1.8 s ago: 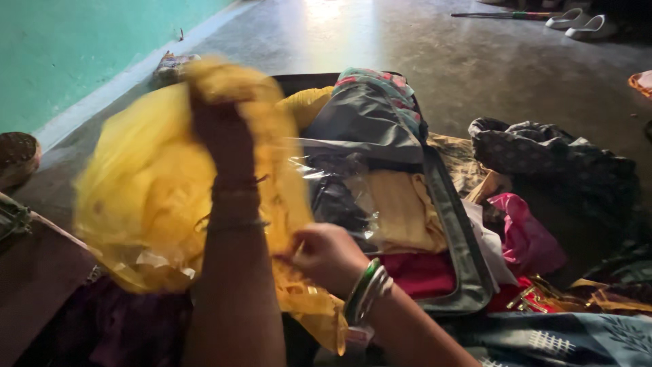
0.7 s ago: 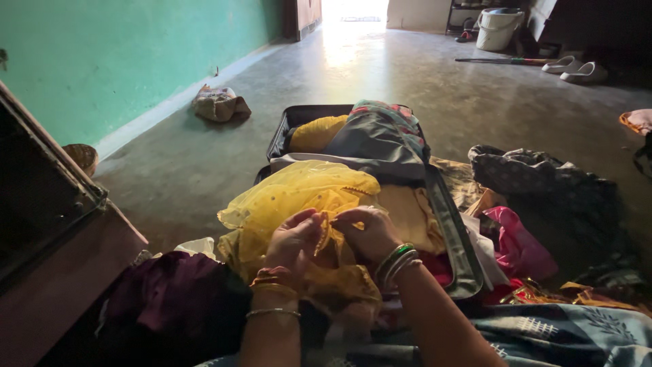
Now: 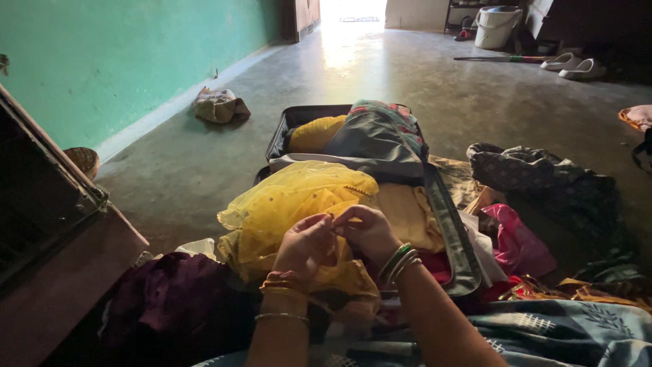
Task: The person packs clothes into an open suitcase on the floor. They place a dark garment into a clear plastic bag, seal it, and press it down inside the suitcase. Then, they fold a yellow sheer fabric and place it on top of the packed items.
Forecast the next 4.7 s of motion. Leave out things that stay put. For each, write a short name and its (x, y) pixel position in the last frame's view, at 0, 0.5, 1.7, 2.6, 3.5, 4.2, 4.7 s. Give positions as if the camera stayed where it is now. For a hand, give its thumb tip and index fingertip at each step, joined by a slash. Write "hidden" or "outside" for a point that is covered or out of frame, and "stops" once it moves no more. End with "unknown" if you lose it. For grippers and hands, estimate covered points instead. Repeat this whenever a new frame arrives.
yellow sheer fabric: (298, 212) (301, 214) (304, 225) (317, 230) (307, 233) (305, 233) (307, 244)
left hand: (323, 219)/(329, 218) (320, 212)/(326, 208) (306, 213)/(308, 204) (280, 176)/(276, 169) (288, 207)/(288, 195) (329, 226)/(334, 224) (327, 182)/(329, 179)
right hand: (338, 227)/(338, 222) (342, 221)/(342, 215) (331, 229)/(338, 219) (342, 212)/(341, 203) (332, 230)/(332, 223) (336, 239)/(335, 223) (334, 199)/(339, 192)

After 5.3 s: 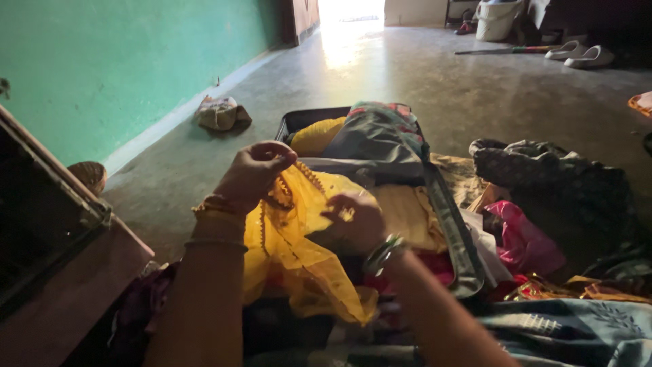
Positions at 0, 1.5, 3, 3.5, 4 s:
yellow sheer fabric: (304, 240) (292, 227) (299, 236) (302, 240) (303, 239)
left hand: (293, 158)/(294, 155) (217, 125)/(213, 121) (215, 165)/(218, 163) (243, 165)/(244, 161) (300, 166)/(292, 168)
right hand: (324, 216)/(330, 205) (351, 196)/(358, 192) (375, 180)/(381, 177) (355, 196)/(358, 194) (347, 195)/(350, 177)

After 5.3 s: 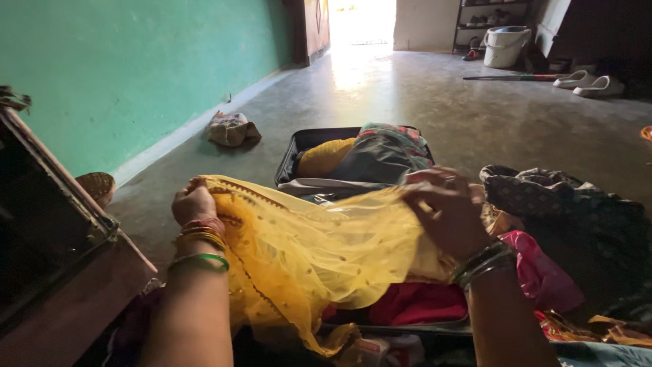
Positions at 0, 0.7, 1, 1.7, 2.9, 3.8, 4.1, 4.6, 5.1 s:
yellow sheer fabric: (311, 255) (321, 266) (321, 272) (321, 269) (326, 269) (325, 268) (325, 265) (330, 264) (334, 268)
left hand: (199, 176)/(199, 184) (294, 169)/(294, 169) (297, 171)/(295, 171) (307, 168)/(303, 170) (314, 168)/(310, 170) (293, 174)/(292, 173) (296, 171)/(294, 171) (307, 168)/(304, 169) (314, 168)/(310, 170)
right hand: (404, 207)/(405, 198) (342, 226)/(346, 216) (339, 223)/(343, 221) (348, 232)/(347, 222) (355, 226)/(359, 223) (364, 240)/(360, 231) (359, 237)/(365, 223) (356, 244)/(373, 214) (352, 244)/(373, 209)

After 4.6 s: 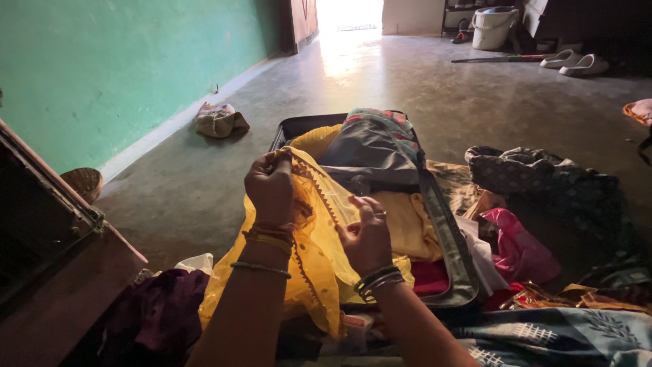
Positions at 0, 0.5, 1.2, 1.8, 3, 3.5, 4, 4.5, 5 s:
yellow sheer fabric: (311, 245) (314, 249) (316, 244) (322, 246) (328, 267) (302, 245) (294, 241) (320, 242) (331, 235)
left hand: (284, 152)/(282, 154) (291, 152)/(288, 154) (289, 152)/(288, 155) (285, 171)/(280, 172) (345, 213)/(335, 210) (261, 155)/(251, 156) (241, 158)/(230, 160) (255, 168)/(243, 169) (301, 178)/(298, 180)
right hand: (336, 224)/(351, 194) (332, 224)/(350, 190) (356, 221)/(364, 187) (375, 207)/(370, 201) (358, 219)/(357, 209) (372, 232)/(372, 215) (380, 227)/(374, 225) (402, 192)/(397, 194) (413, 161)/(416, 175)

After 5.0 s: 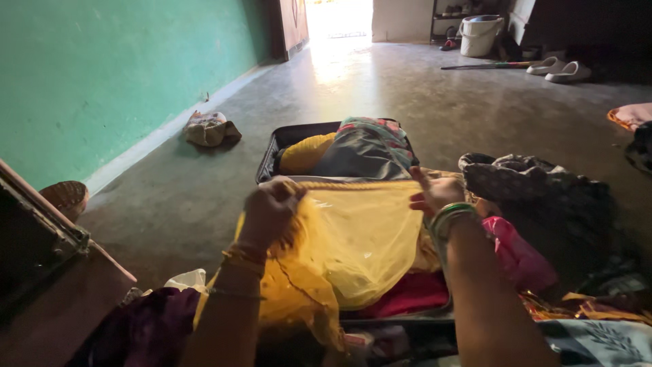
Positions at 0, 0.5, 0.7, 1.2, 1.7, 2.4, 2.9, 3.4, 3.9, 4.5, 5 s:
yellow sheer fabric: (331, 250) (335, 269) (332, 269) (334, 271) (343, 250) (318, 229) (317, 254) (318, 260) (327, 242) (336, 158) (331, 200)
left hand: (301, 192)/(297, 193) (359, 227)/(348, 181) (337, 214)/(336, 189) (351, 209)/(347, 183) (342, 163)/(340, 160) (197, 133)/(195, 127) (200, 182)/(198, 181) (199, 198)/(195, 199) (215, 192)/(214, 190) (219, 143)/(216, 143) (194, 149)/(188, 148)
right hand: (415, 173)/(417, 187) (367, 202)/(359, 173) (358, 216)/(350, 186) (352, 223)/(342, 195) (375, 210)/(376, 199) (437, 200)/(446, 198) (432, 206)/(433, 198) (439, 192)/(440, 185) (442, 174)/(418, 187) (466, 118)/(468, 119) (462, 159)/(460, 148)

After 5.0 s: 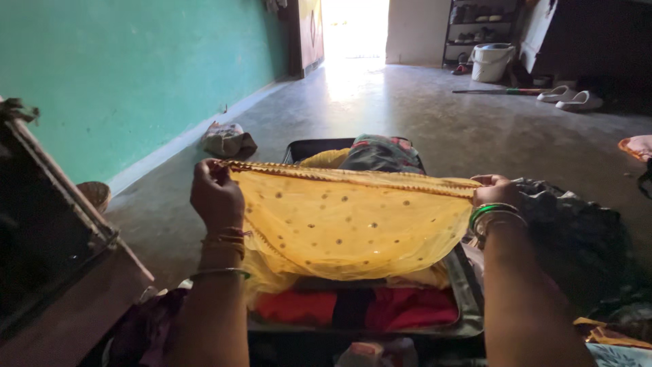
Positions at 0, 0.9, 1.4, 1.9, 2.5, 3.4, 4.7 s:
yellow sheer fabric: (346, 222) (345, 202) (356, 233) (352, 250) (348, 258) (364, 278) (366, 285)
left hand: (222, 166)/(217, 165) (266, 189)/(263, 175) (229, 262)/(233, 262) (215, 269)/(222, 269) (218, 276)/(219, 273) (294, 225)/(278, 230) (329, 284)/(322, 268)
right hand: (476, 189)/(473, 178) (447, 164)/(430, 153) (470, 240)/(463, 226) (481, 265)/(476, 257) (466, 281)/(456, 282) (340, 347)/(344, 318) (407, 253)/(418, 260)

